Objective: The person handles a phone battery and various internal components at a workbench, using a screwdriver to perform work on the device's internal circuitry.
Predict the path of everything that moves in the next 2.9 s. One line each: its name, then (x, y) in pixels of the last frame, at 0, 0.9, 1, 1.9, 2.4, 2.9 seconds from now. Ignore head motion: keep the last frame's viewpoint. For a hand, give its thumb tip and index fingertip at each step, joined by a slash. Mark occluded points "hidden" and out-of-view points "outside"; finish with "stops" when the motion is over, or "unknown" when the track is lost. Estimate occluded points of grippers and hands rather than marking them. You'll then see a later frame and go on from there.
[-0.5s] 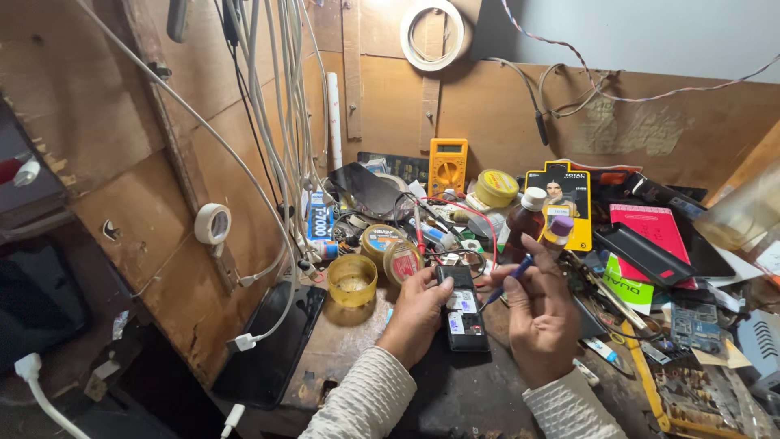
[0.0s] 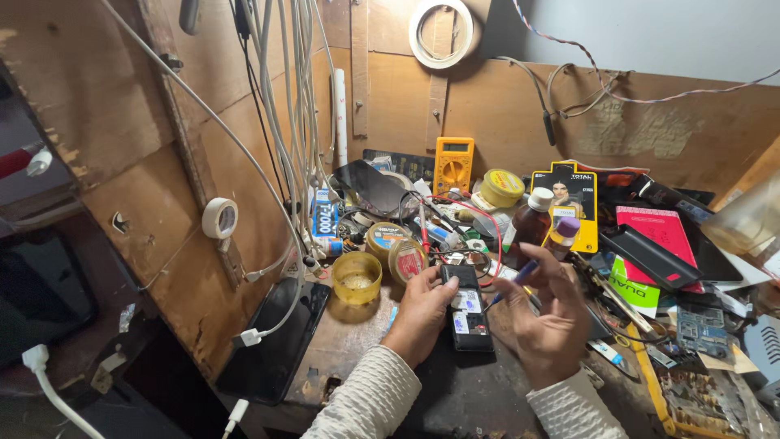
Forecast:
black mobile phone with open back: (467, 307) (466, 307) (467, 307) (463, 283) stops
blue screwdriver: (513, 284) (513, 280) (515, 279) (498, 253) stops
right hand: (501, 282)/(527, 245) (506, 280)/(532, 238) (508, 280)/(535, 238) (488, 255)/(500, 216) (498, 255)/(510, 216) (495, 259)/(517, 216)

